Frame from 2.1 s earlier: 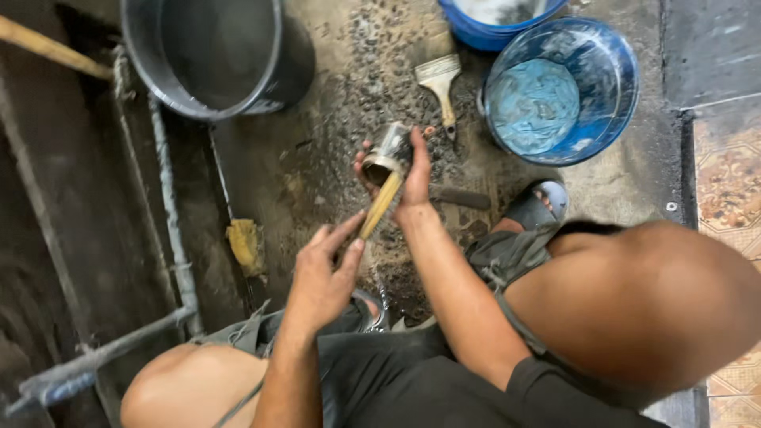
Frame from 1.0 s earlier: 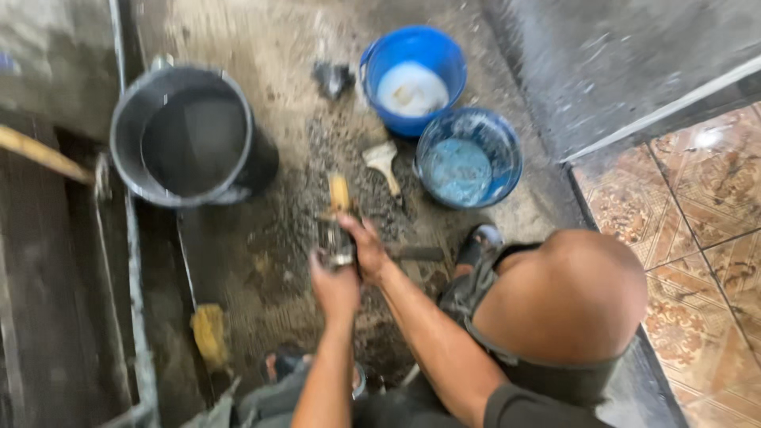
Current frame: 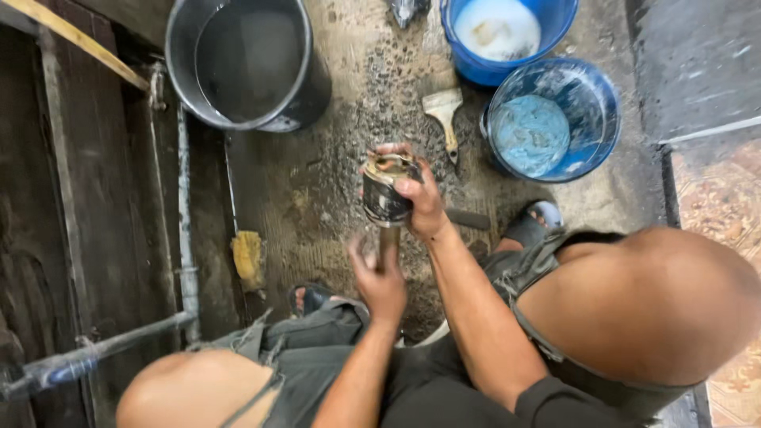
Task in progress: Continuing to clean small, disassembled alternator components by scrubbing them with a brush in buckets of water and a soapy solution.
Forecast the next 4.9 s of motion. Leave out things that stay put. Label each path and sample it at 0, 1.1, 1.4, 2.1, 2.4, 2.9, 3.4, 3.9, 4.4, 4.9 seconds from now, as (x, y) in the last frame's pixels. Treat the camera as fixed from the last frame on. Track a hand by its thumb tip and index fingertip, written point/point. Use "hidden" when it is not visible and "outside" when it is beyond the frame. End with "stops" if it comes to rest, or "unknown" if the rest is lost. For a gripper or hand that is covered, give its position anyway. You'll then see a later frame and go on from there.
black cylindrical metal motor housing: (389, 190) (408, 157) (396, 163) (399, 177) (392, 186) (415, 170) (408, 169) (376, 193) (406, 172) (415, 156)
narrow wooden scrub brush: (389, 241) (392, 221) (398, 157) (396, 231) (402, 150) (412, 234) (405, 232) (387, 197) (403, 225) (388, 242)
left hand: (391, 243)/(360, 231) (396, 243)/(392, 249) (397, 195)/(394, 199) (393, 238)/(371, 220) (403, 202)/(366, 175) (412, 240)/(392, 228) (401, 239)/(385, 233) (386, 210)/(376, 217) (403, 219)/(378, 213) (377, 282)/(344, 260)
right hand: (393, 186)/(377, 152) (405, 153)/(401, 136) (413, 152)/(415, 127) (401, 201)/(396, 131) (396, 174)/(378, 142) (441, 145)/(399, 149) (434, 146)/(389, 151) (393, 167)/(359, 174) (431, 150)/(388, 145) (433, 151)/(405, 139)

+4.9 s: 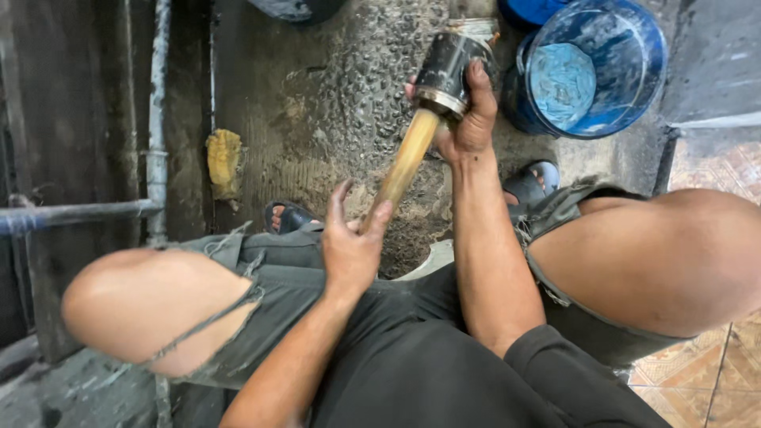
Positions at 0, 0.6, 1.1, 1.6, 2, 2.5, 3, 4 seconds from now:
black cylindrical metal motor housing: (451, 74) (417, 105) (397, 81) (405, 112) (410, 100) (400, 92) (423, 102) (434, 95)
narrow wooden scrub brush: (403, 166) (398, 165) (406, 101) (406, 90) (416, 70) (413, 65) (405, 161) (440, 84)
left hand: (386, 206)/(349, 181) (400, 169)/(365, 150) (398, 123)/(399, 128) (392, 144)/(350, 113) (396, 121)/(361, 86) (403, 111)/(399, 110) (412, 171)/(376, 156) (422, 111)/(402, 87)
right hand: (476, 68)/(441, 53) (423, 100)/(414, 64) (416, 75)/(425, 52) (390, 139)/(393, 59) (391, 106)/(405, 44) (430, 68)/(415, 54) (434, 82)/(420, 56) (452, 63)/(429, 57)

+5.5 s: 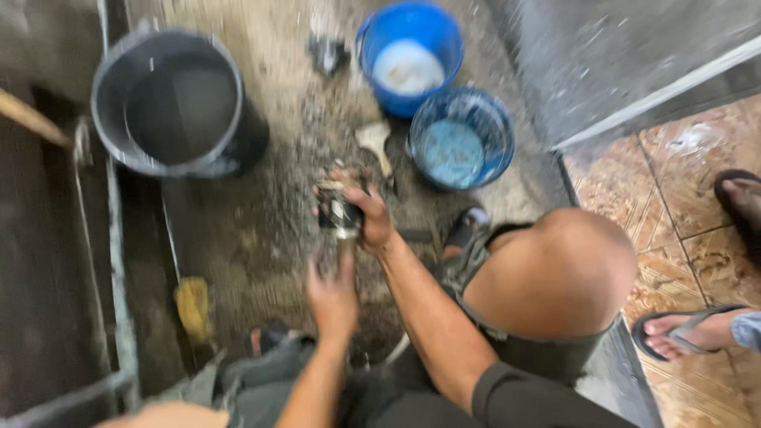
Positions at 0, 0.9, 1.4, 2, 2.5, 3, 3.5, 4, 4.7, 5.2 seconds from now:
narrow wooden scrub brush: (345, 253) (342, 264) (340, 255) (351, 256) (354, 268) (348, 269) (344, 269) (347, 269) (335, 221) (350, 269)
left hand: (349, 248)/(321, 243) (346, 270)/(321, 264) (339, 253)/(318, 245) (354, 262)/(327, 257) (354, 282)/(338, 274) (343, 267)/(323, 258) (343, 247)/(308, 241) (346, 268)/(332, 257) (346, 237)/(310, 230) (353, 277)/(331, 271)
right hand: (343, 192)/(330, 179) (341, 190)/(314, 188) (346, 176)/(309, 178) (362, 175)/(321, 172) (358, 172)/(322, 175) (346, 188)/(315, 192) (345, 192)/(322, 177) (338, 195)/(320, 179) (338, 195)/(316, 191) (344, 195)/(323, 183)

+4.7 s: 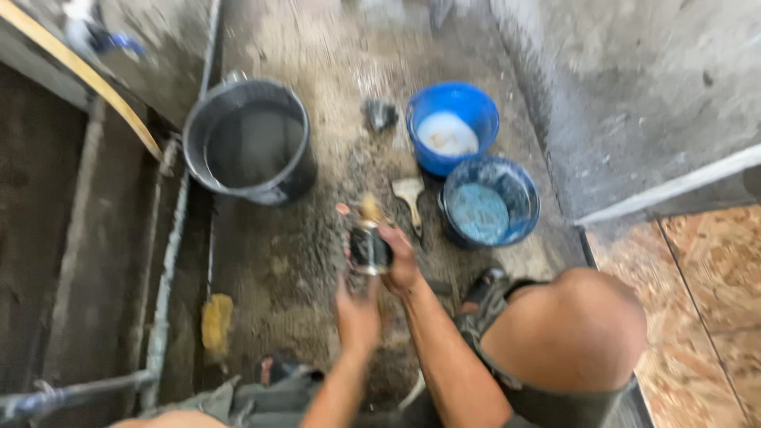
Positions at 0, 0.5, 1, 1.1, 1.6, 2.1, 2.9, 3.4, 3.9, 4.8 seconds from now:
black cylindrical metal motor housing: (370, 247) (370, 245) (367, 232) (375, 228) (356, 247) (354, 236) (378, 224) (370, 240) (359, 253) (345, 251)
narrow wooden scrub brush: (370, 250) (375, 297) (374, 229) (381, 238) (360, 304) (365, 285) (380, 274) (368, 290) (359, 264) (353, 257)
left hand: (378, 264)/(345, 255) (377, 305)/(356, 297) (373, 248)/(359, 229) (377, 255)/(346, 231) (361, 303)/(331, 287) (362, 278)/(339, 269) (379, 284)/(359, 268) (371, 294)/(345, 283) (373, 281)/(339, 269) (363, 284)/(345, 282)
right hand: (378, 225)/(358, 219) (382, 226)/(364, 214) (386, 227)/(363, 233) (387, 227)/(358, 210) (340, 273)/(339, 232) (375, 217)/(354, 219) (404, 206)/(367, 207) (370, 224)/(361, 214) (348, 246)/(354, 224) (367, 229)/(353, 218)

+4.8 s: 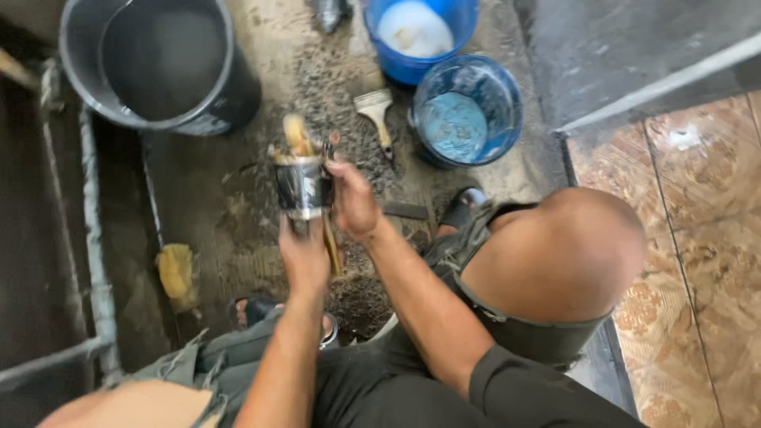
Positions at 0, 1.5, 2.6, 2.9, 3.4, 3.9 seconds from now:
black cylindrical metal motor housing: (302, 187) (323, 191) (314, 193) (326, 183) (323, 182) (327, 171)
narrow wooden scrub brush: (313, 193) (333, 245) (320, 168) (345, 232) (334, 232) (336, 188)
left hand: (328, 223)/(308, 221) (321, 201)/(288, 182) (320, 203)/(283, 181) (348, 245)/(327, 236) (327, 221)/(290, 225) (341, 204)/(300, 198)
right hand: (324, 158)/(306, 145) (318, 188)/(310, 152) (302, 187)/(305, 159) (320, 166)/(309, 145) stops

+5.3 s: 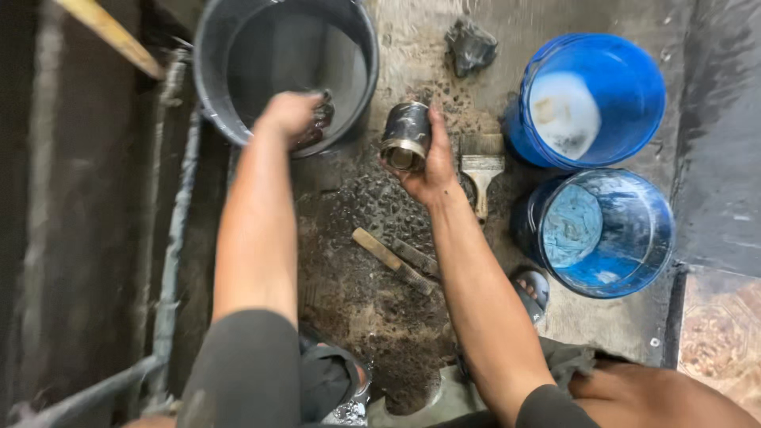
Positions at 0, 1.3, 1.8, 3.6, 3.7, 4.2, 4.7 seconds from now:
black cylindrical metal motor housing: (405, 136) (391, 121) (402, 108) (393, 137) (400, 132) (409, 136) (407, 133)
left hand: (300, 99)/(294, 96) (334, 77)/(340, 93) (382, 87)/(392, 104) (318, 95)/(322, 102) (355, 99)/(360, 115) (325, 97)/(325, 109) (315, 110)/(307, 137)
right hand: (433, 102)/(402, 120) (416, 106)/(404, 101) (428, 93)/(390, 99) (420, 112)/(396, 109) (431, 107)/(399, 109) (441, 107)/(412, 110) (399, 122)/(420, 113)

